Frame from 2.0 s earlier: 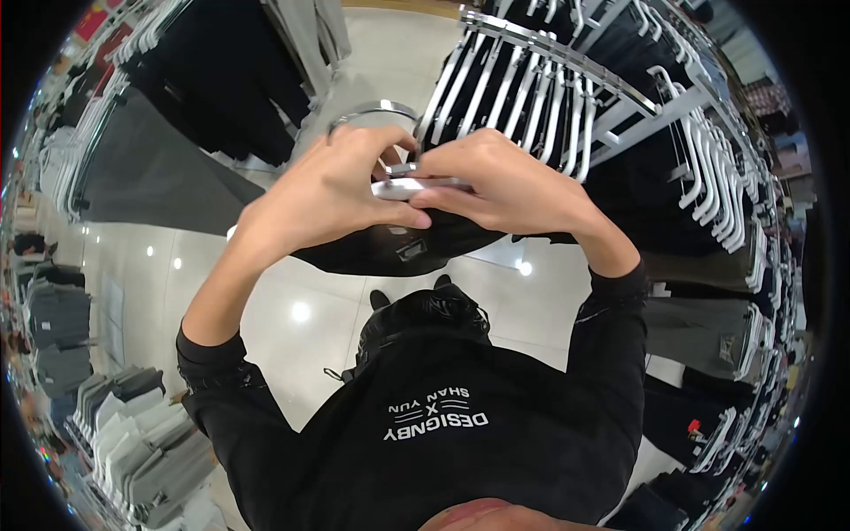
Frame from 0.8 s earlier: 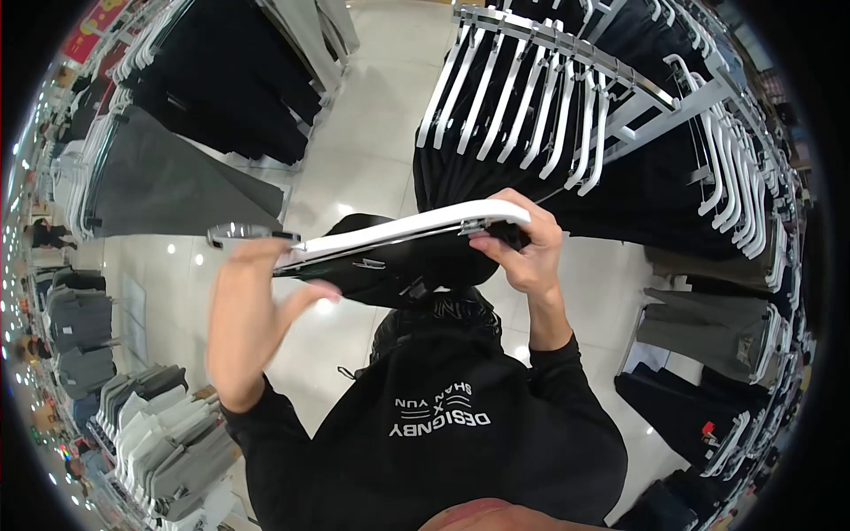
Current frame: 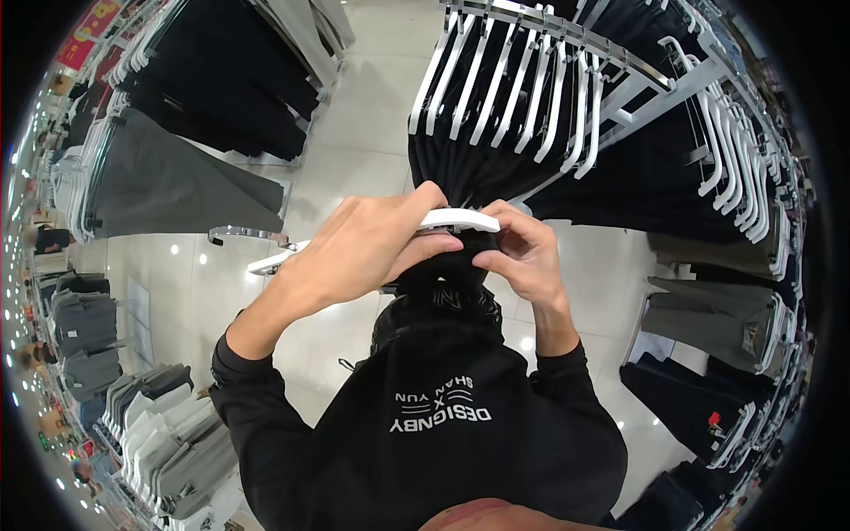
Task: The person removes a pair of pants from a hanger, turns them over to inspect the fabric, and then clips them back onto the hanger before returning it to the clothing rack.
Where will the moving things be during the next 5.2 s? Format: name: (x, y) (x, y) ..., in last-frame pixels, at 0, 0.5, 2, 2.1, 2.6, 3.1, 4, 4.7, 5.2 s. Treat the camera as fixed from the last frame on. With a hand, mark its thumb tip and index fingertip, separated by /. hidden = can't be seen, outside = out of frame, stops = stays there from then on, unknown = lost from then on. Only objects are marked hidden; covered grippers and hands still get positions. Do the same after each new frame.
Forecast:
white clip hanger: (303, 250) (425, 205) (413, 233) (412, 233) (539, 159) (576, 137) (545, 187) (542, 186) (531, 171)
black pants: (445, 268) (428, 265) (359, 254) (358, 252) (440, 242) (463, 220) (466, 239) (491, 265) (479, 248)
left hand: (445, 245)/(430, 214) (450, 234)/(428, 207) (512, 276)/(512, 258) (510, 279)/(515, 262) (336, 147)/(341, 125) (339, 130)/(359, 134) (459, 199)/(450, 187) (441, 189)/(430, 180) (471, 188)/(463, 164)
right hand: (470, 262)/(470, 230) (473, 241)/(481, 218) (414, 252)/(418, 234) (411, 253)/(420, 238) (535, 163)/(553, 191) (574, 140)/(581, 163) (505, 210)/(513, 185) (497, 208)/(505, 187) (519, 182)/(548, 144)

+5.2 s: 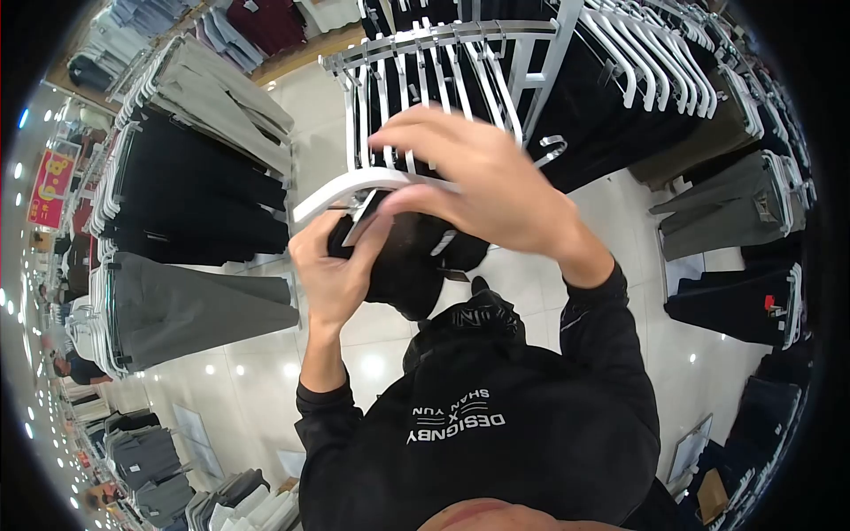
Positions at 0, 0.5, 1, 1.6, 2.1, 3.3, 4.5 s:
white clip hanger: (412, 182) (433, 205) (513, 199) (615, 204) (626, 232) (511, 119) (536, 119)
black pants: (412, 263) (374, 271) (454, 267) (536, 255) (572, 273) (507, 205) (523, 179)
left hand: (381, 218)/(368, 203) (313, 237)/(308, 230) (408, 228)/(393, 216) (471, 197)/(469, 184) (483, 170)/(483, 164) (466, 174)/(463, 166) (483, 191)/(482, 183)
right hand: (387, 200)/(398, 158) (435, 215)/(431, 203) (519, 206)/(536, 225) (613, 215)/(609, 225) (623, 244)/(630, 268) (503, 110)/(505, 124) (531, 123)/(530, 132)

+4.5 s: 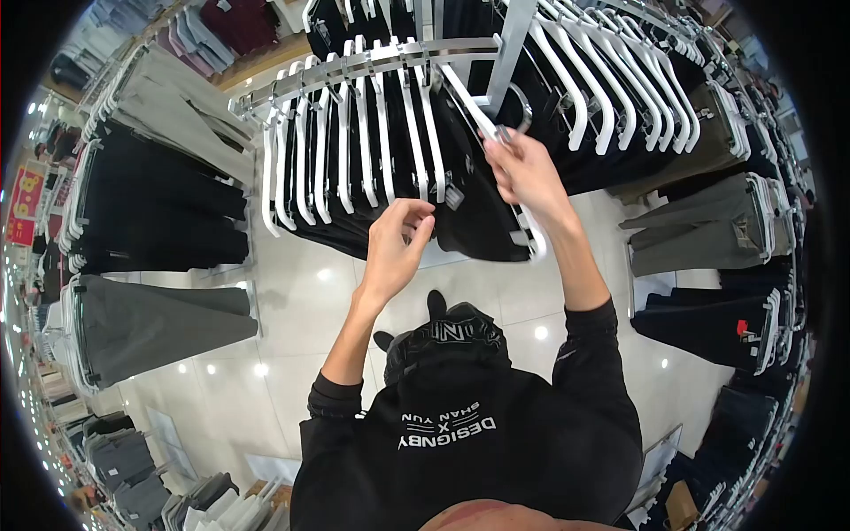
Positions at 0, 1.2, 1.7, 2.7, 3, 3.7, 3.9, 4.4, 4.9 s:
white clip hanger: (494, 137) (548, 284) (451, 267) (345, 279) (359, 321) (378, 317) (378, 305) (353, 312) (337, 290)
black pants: (475, 206) (459, 299) (378, 285) (329, 342) (308, 330) (307, 332) (324, 346) (315, 356) (321, 349)
left hand: (430, 218)/(431, 209) (433, 289)/(408, 249) (358, 308)/(353, 292) (279, 346)/(297, 326) (278, 332)/(281, 327) (309, 330)/(293, 302) (300, 323)/(288, 307) (279, 324)/(282, 311) (298, 326)/(293, 295)
right hand: (487, 142)/(486, 152) (543, 298)/(542, 278) (454, 366)/(475, 296) (323, 300)/(309, 268) (337, 358)/(311, 316) (370, 326)/(343, 312) (372, 318)/(347, 304) (342, 323)/(335, 312) (326, 306)/(316, 287)

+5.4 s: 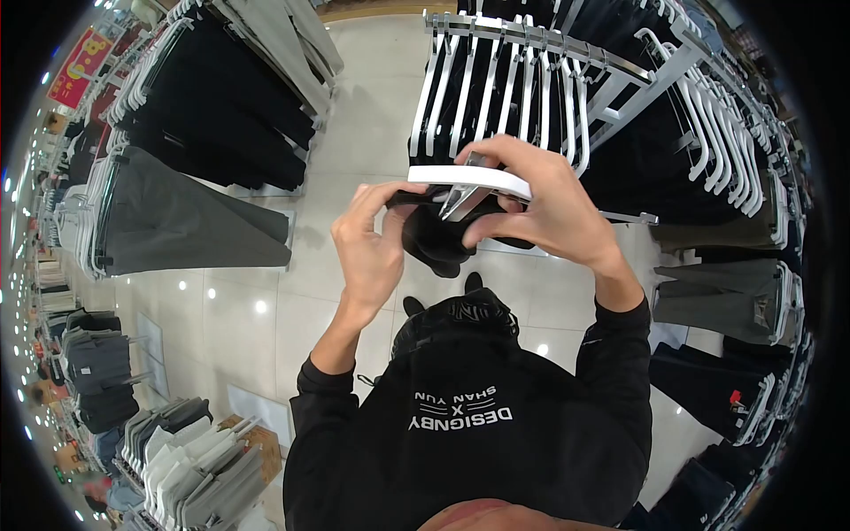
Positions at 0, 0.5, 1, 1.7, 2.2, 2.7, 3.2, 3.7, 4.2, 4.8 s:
white clip hanger: (505, 183) (485, 156) (489, 145) (472, 157) (466, 174) (470, 194) (459, 182) (456, 174) (451, 168) (507, 154)
black pants: (438, 236) (427, 227) (448, 232) (441, 236) (440, 237) (441, 244) (446, 241) (461, 236) (486, 230) (453, 222)
left hand: (408, 203)/(415, 184) (391, 205)/(394, 185) (402, 213)/(393, 193) (402, 213)/(390, 198) (401, 222)/(390, 203) (394, 231)/(397, 217) (397, 216)/(391, 198) (401, 215)/(397, 193) (434, 197)/(420, 177) (396, 157)/(387, 142)
right hand: (468, 227)/(469, 172) (446, 193)/(451, 150) (456, 180)/(462, 165) (450, 184)/(455, 168) (445, 203)/(451, 183) (462, 220)/(453, 189) (442, 208)/(449, 188) (440, 202)/(435, 175) (431, 196)/(436, 178) (565, 176)/(594, 172)

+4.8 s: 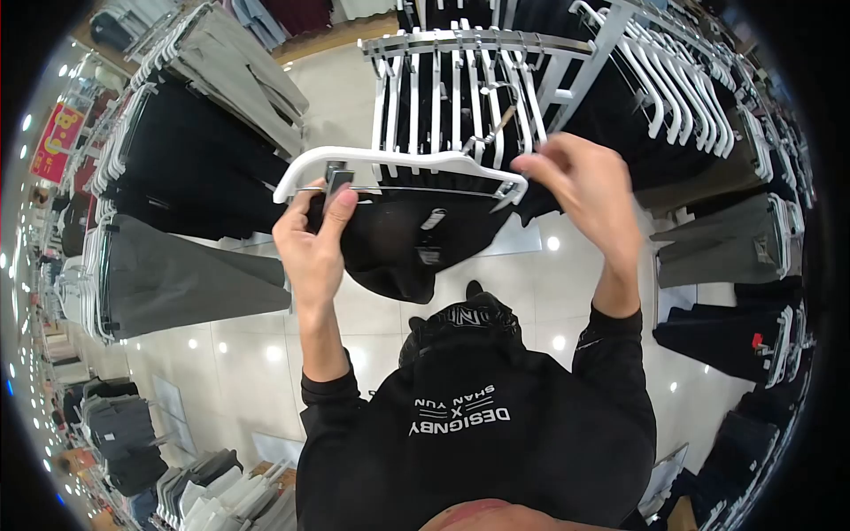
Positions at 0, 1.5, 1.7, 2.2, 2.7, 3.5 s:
white clip hanger: (456, 162) (549, 111) (597, 143) (630, 264) (572, 178) (511, 108)
black pants: (418, 239) (492, 193) (525, 206) (569, 278) (555, 234) (508, 201)
left hand: (350, 191)/(342, 178) (411, 152)/(405, 134) (458, 189)/(452, 169) (489, 173)/(489, 167) (505, 121)/(497, 110) (505, 127)/(496, 117)
right hand: (518, 168)/(549, 156) (548, 125)/(554, 141) (599, 159)/(597, 172) (631, 282)/(627, 290) (573, 185)/(563, 186) (505, 85)/(499, 94)

